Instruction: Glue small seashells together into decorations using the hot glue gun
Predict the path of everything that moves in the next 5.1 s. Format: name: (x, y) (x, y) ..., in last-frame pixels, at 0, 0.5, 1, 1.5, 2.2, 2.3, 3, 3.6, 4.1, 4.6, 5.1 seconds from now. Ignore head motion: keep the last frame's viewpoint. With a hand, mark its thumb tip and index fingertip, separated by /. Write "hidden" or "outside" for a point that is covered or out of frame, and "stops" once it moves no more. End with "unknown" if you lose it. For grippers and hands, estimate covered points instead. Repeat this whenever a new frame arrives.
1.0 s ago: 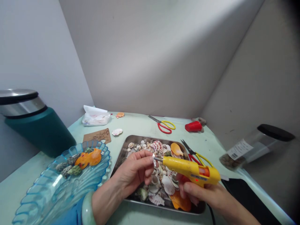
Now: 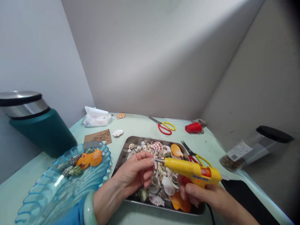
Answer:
left hand: (156, 160)/(153, 159) (157, 162)/(154, 161) (157, 163)/(154, 161) (158, 164)/(155, 163) (158, 164)/(155, 163) (158, 164)/(155, 163) (159, 164)/(157, 164) (159, 163)/(156, 163) (158, 160)/(156, 161) (158, 162)/(155, 161) (155, 160)/(153, 158)
right hand: (184, 185)/(177, 184) (186, 185)/(177, 184) (185, 188)/(178, 187) (185, 185)/(178, 185) (185, 186)/(179, 189) (185, 185)/(179, 186) (188, 184)/(179, 183) (187, 189)/(180, 192) (186, 188)/(180, 190) (188, 186)/(179, 184) (188, 189)/(179, 190)

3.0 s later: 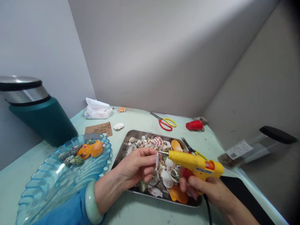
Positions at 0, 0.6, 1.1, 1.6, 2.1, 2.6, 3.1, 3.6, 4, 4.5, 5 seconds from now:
left hand: (161, 158)/(159, 158) (161, 157)/(158, 157) (160, 154)/(157, 154) (160, 156)/(157, 155) (157, 154)/(155, 152) (157, 156)/(156, 153) (158, 154)/(155, 153) (158, 155)/(156, 154) (159, 157)/(157, 155) stops
right hand: (188, 178)/(179, 177) (187, 183)/(180, 185) (186, 182)/(179, 183) (188, 180)/(179, 178) (188, 183)/(179, 183) (188, 182)/(179, 180) (186, 186)/(178, 183) (186, 184)/(179, 183) (186, 181)/(177, 179) (186, 185)/(179, 186) (185, 180)/(177, 179)

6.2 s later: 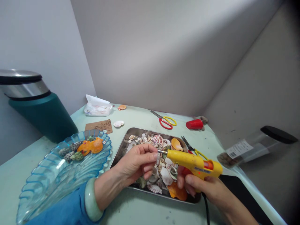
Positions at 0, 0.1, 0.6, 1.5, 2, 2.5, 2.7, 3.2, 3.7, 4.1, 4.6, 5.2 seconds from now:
yellow hot glue gun: (195, 164) (195, 164) (195, 165) (198, 161) (166, 166) (169, 171) (170, 173) stops
small flat white shell: (158, 158) (158, 158) (158, 156) (150, 144) (146, 143) (144, 142) (145, 141) (148, 142) (147, 141) (149, 140) (154, 141) hidden
green spiral shell: (154, 175) (154, 175) (154, 175) (154, 175) (154, 175) (149, 152) (151, 155) (156, 148) (157, 147) (158, 146) (161, 142) (158, 146)
left hand: (160, 155)/(157, 154) (160, 155)/(157, 154) (159, 154)/(157, 154) (154, 144)/(150, 145) (150, 142)/(146, 143) (148, 142)/(145, 143) (149, 142)/(147, 142) (151, 140)/(151, 141) (151, 139)/(151, 141) (151, 139)/(150, 140) (152, 141)/(154, 142) (153, 145)/(157, 146)
right hand: (185, 177)/(178, 176) (185, 177)/(178, 177) (187, 179)/(178, 178) (186, 171)/(179, 169) (174, 173)/(173, 159) (151, 171)/(149, 171) (155, 159)/(152, 158) (159, 146)/(154, 142) (160, 150)/(152, 139) (161, 149)/(155, 141) (163, 141)/(156, 139) (159, 143)/(153, 141)

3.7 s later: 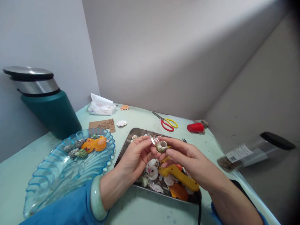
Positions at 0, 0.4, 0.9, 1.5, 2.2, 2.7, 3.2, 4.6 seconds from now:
small flat white shell: (153, 141) (154, 140) (160, 142) hidden hidden hidden hidden hidden
green spiral shell: (162, 147) (163, 146) (166, 143) (162, 147) (163, 147) (166, 141) (163, 141) (164, 146)
left hand: (156, 139)/(156, 141) (156, 139)/(156, 140) (158, 141)/(159, 143) (158, 145)/(162, 146) (159, 146)/(167, 142) (163, 147)/(162, 138) (165, 145)/(162, 141) (164, 147)/(166, 141)
right hand: (166, 150)/(157, 140) (166, 150)/(160, 141) (169, 142)/(161, 139) (165, 144)/(157, 141) (166, 142)/(158, 140) (170, 142)/(164, 139) (166, 146)/(160, 137) (167, 148)/(163, 140)

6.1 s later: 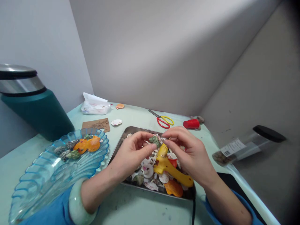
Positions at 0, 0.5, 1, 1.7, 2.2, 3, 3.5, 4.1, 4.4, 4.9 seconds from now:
green spiral shell: (155, 141) (161, 150) (158, 152) (160, 151) (158, 152) (158, 143) (159, 145) (160, 158) (161, 154) (161, 153)
left hand: (159, 144)/(156, 139) (158, 146)/(160, 145) (163, 157)/(160, 147) (163, 159)/(159, 146) (163, 159)/(159, 147) (160, 148)/(159, 139) (156, 142)/(160, 141) (160, 154)/(159, 152) (160, 152)/(160, 148) (160, 153)/(162, 149)
right hand: (168, 139)/(163, 139) (167, 145)/(164, 148) (165, 148)/(163, 153) (166, 147)/(163, 150) (164, 147)/(161, 151) (162, 145)/(157, 138) (164, 153)/(156, 140) (166, 161)/(154, 154) (164, 157)/(161, 152) (163, 155)/(162, 154)

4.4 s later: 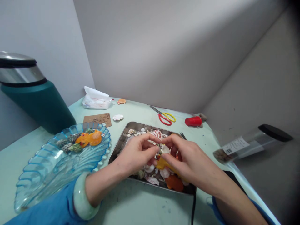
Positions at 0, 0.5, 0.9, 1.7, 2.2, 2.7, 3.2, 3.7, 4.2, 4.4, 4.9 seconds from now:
yellow hot glue gun: (164, 164) (164, 164) (164, 164) (164, 164) (164, 164) (164, 164) (164, 164) (164, 164) (165, 159) (181, 152) (191, 149)
green spiral shell: (164, 150) (164, 149) (165, 148) (165, 147) (165, 144) (165, 149) (164, 147) (158, 137) (153, 137) (149, 135) (153, 137)
left hand: (163, 148)/(163, 144) (163, 149)/(165, 145) (162, 145)/(166, 144) (163, 146)/(166, 144) (160, 146)/(164, 139) (164, 152)/(165, 146) (163, 150)/(164, 142) (163, 144)/(162, 135) (153, 139)/(151, 132) (151, 137)/(152, 130) (152, 137)/(154, 131)
right hand: (166, 152)/(164, 148) (166, 151)/(165, 149) (166, 150)/(166, 149) (166, 150)/(166, 148) (167, 138)/(169, 145) (166, 143)/(168, 147) (167, 142)/(166, 144) (166, 139)/(165, 137) (174, 169)/(173, 161) (185, 156)/(180, 150) (180, 155)/(173, 151)

